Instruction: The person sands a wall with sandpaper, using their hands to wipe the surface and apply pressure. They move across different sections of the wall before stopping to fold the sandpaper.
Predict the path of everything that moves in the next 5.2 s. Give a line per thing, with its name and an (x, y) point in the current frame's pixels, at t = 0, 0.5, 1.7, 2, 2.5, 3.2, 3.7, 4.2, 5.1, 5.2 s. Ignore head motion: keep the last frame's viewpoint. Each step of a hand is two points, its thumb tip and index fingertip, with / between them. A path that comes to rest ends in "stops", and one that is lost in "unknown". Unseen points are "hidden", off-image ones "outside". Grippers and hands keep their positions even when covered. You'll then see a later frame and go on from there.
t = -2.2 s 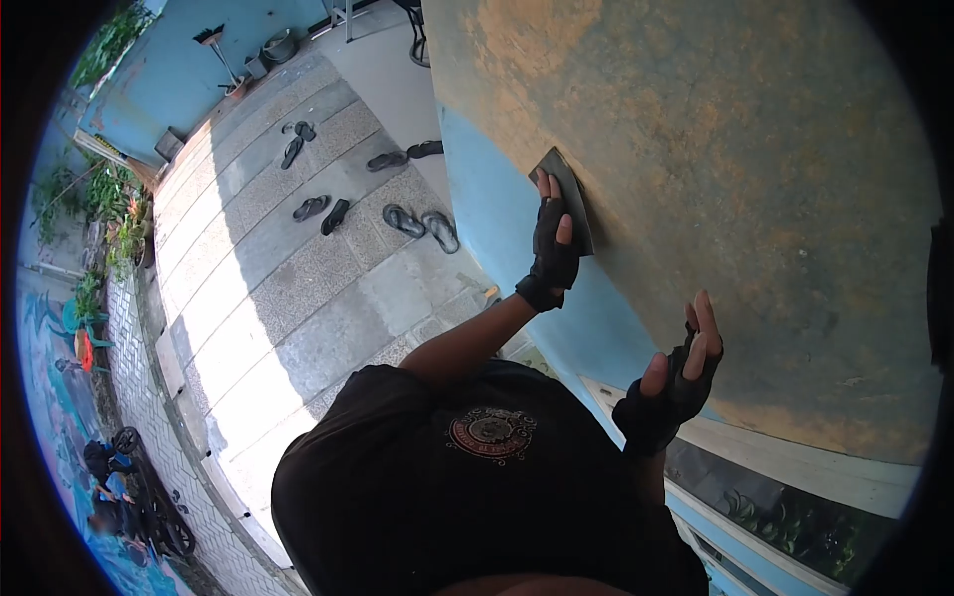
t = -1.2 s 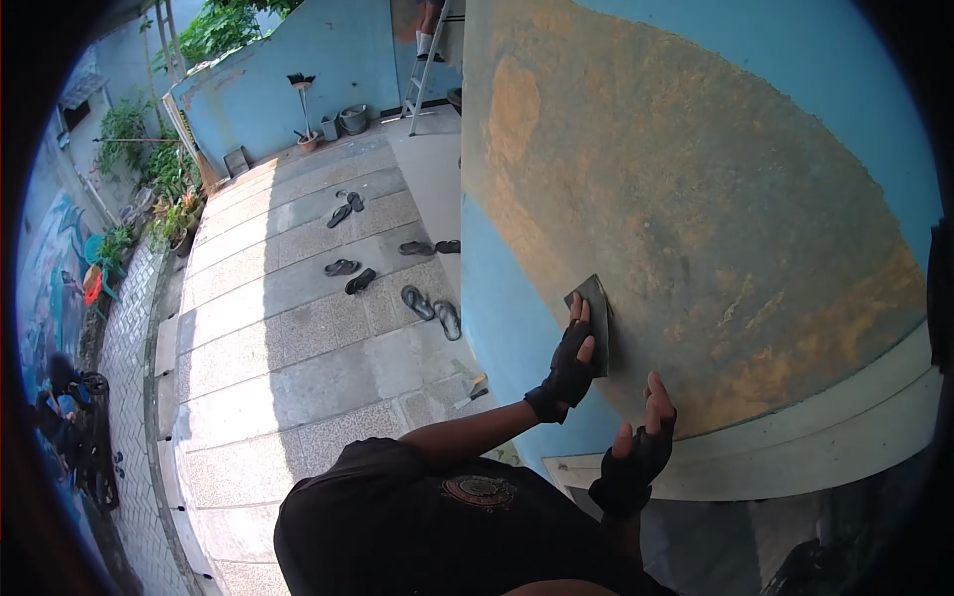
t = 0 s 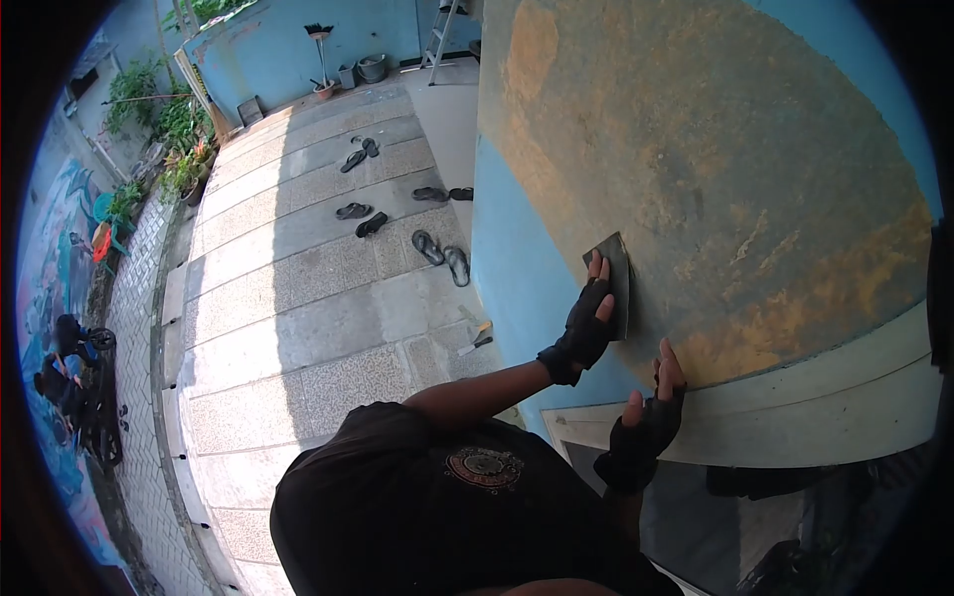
dark sandpaper sheet: (611, 281) (610, 279) (550, 168) (542, 148) (522, 120) (498, 100) stops
right hand: (641, 394)/(667, 353) (634, 395)/(663, 359) (514, 251)/(555, 241) (525, 230)/(564, 222) (510, 195)/(542, 188) (516, 187)/(540, 188) (578, 232)/(599, 276) (635, 339)/(649, 380) (554, 243)/(586, 274) (547, 228)/(578, 254)

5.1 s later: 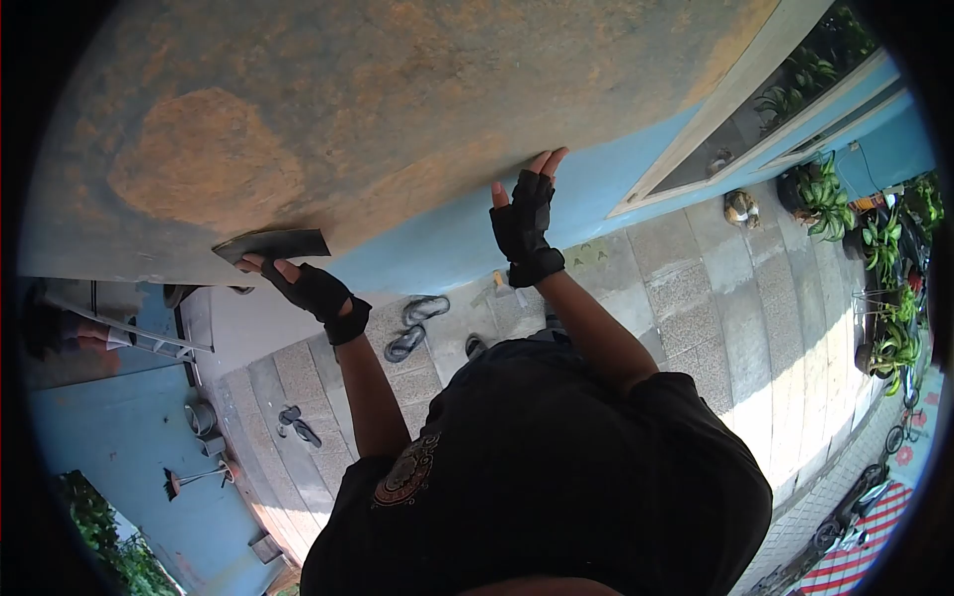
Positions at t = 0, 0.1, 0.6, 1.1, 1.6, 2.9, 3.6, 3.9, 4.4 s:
dark sandpaper sheet: (271, 246) (266, 254) (250, 267) (248, 265) (245, 267) (251, 261) (324, 247) (357, 226) (335, 231)
left hand: (274, 264)/(243, 256) (268, 270)/(241, 261) (248, 291)/(227, 265) (255, 286)/(231, 260) (244, 290)/(232, 258) (263, 270)/(235, 258) (327, 245)/(302, 255) (362, 218)/(327, 236) (328, 227)/(307, 244)
right hand: (492, 186)/(547, 148) (469, 194)/(520, 154) (331, 281)/(314, 248) (350, 257)/(357, 211) (328, 299)/(311, 277) (510, 211)/(572, 164) (567, 58)/outside (554, 72)/(629, 1) (602, 64)/(656, 5)

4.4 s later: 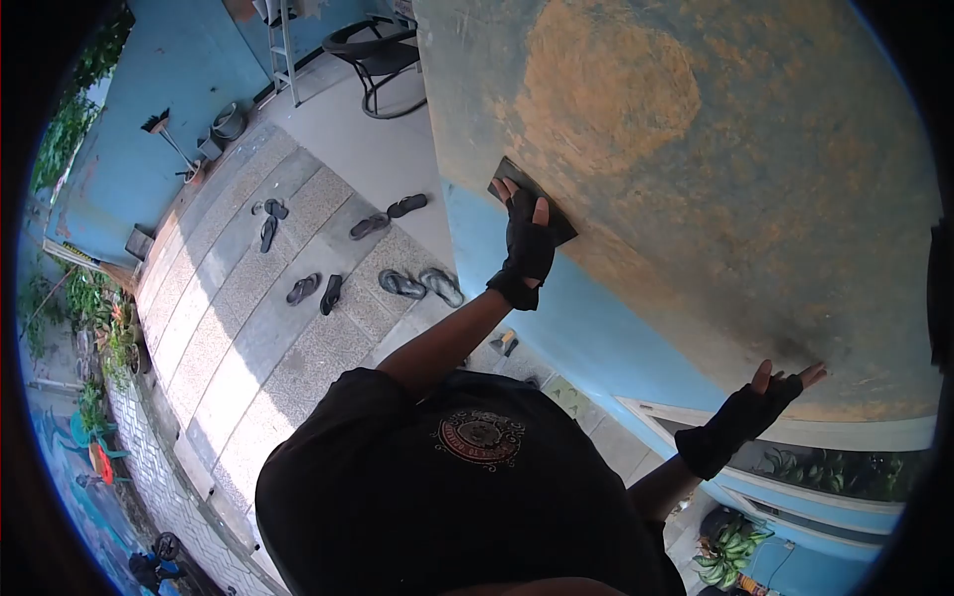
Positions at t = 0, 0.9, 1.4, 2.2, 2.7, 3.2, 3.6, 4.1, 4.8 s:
dark sandpaper sheet: (534, 201) (482, 184) (475, 181) (458, 175) (515, 210) (565, 246) (563, 251) (505, 201) (534, 218)
left hand: (540, 196)/(505, 177) (479, 168)/(460, 161) (475, 165)/(456, 157) (460, 158)/(442, 153) (520, 202)/(489, 186) (590, 248)/(552, 214) (576, 245)/(542, 214) (513, 192)/(485, 173) (548, 218)/(513, 193)
right hand: (773, 355)/(821, 362) (674, 381)/(740, 390) (662, 363)/(732, 375) (649, 346)/(729, 358) (723, 386)/(783, 390) (759, 406)/(806, 396) (758, 401)/(802, 390) unknown

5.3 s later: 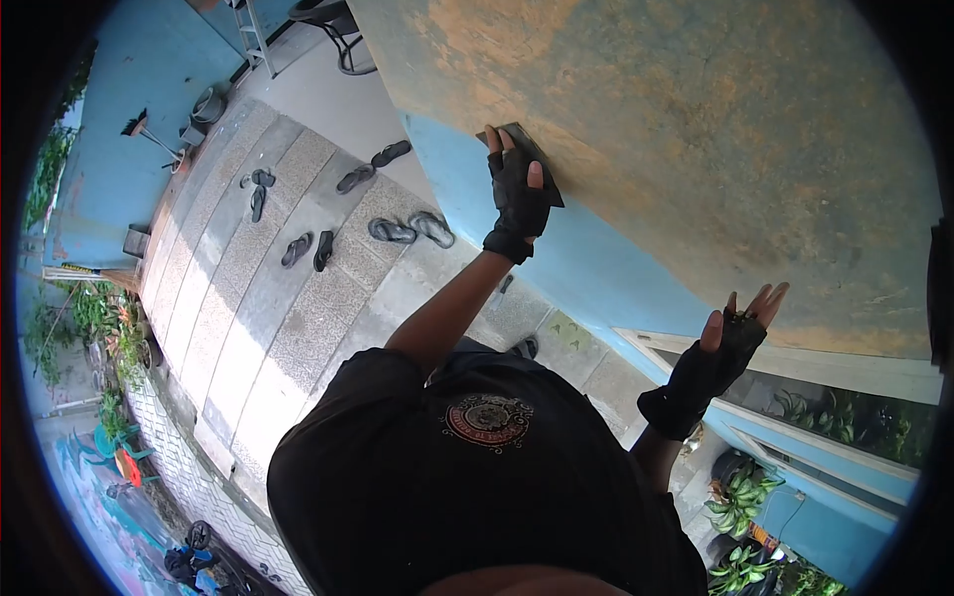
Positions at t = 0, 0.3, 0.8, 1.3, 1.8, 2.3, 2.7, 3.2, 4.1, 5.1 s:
dark sandpaper sheet: (523, 162) (489, 138) (464, 128) (457, 121) (493, 139) (643, 234) (660, 250) (723, 302) (688, 278) (449, 111)
left hand: (537, 161)/(505, 130) (514, 138)/(473, 113) (444, 111)/(466, 105) (472, 121)/(443, 105) (494, 134)/(464, 118) (654, 238)/(607, 200) (671, 256)/(630, 216) (728, 339)/(734, 294) (697, 315)/(689, 265) (467, 127)/(432, 98)

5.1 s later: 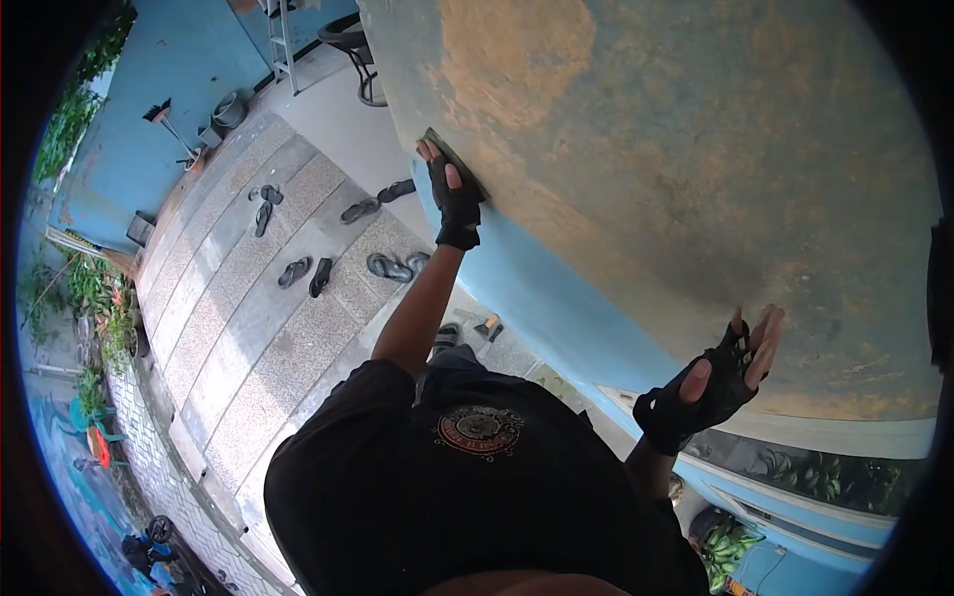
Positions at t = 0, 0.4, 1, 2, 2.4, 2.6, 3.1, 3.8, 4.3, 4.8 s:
dark sandpaper sheet: (453, 164) (405, 129) (456, 59) outside outside outside outside (729, 160) (602, 30) outside
left hand: (468, 183)/(439, 148) (420, 145)/(399, 112) (477, 119)/(493, 55) outside outside outside outside (735, 219)/(763, 161) (651, 54)/outside outside
right hand: (711, 359)/(781, 323) (579, 230)/(679, 198) (585, 196)/(690, 170) (652, 202)/(767, 232) (671, 239)/(771, 268) (700, 288)/(788, 310) (786, 428)/(833, 423) (782, 501)/(820, 487) (781, 508)/(815, 487) (774, 454)/(820, 430)

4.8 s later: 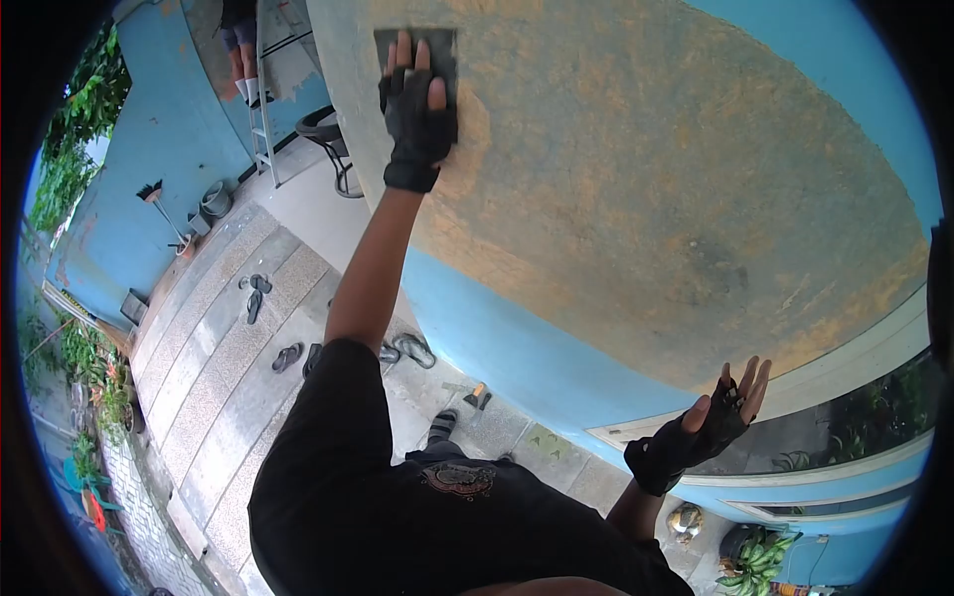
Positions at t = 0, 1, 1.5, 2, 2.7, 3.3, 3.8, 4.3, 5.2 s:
dark sandpaper sheet: (417, 77) outside (360, 2) (431, 80) (763, 128) (870, 217) hidden hidden (783, 255)
left hand: (443, 80)/(426, 43) outside (387, 4)/outside (464, 88)/(438, 48) (774, 178)/(786, 127) (852, 205)/(873, 159) (882, 221)/(891, 181) (798, 191)/(779, 165) (782, 265)/(811, 245)
right hand: (717, 396)/(769, 370) (535, 271)/(629, 259) (550, 294)/(638, 288) (636, 344)/(716, 327) (772, 427)/(817, 388) (788, 434)/(826, 402) (801, 446)/(841, 430) (822, 461)/(855, 452) (801, 518)/(823, 515)

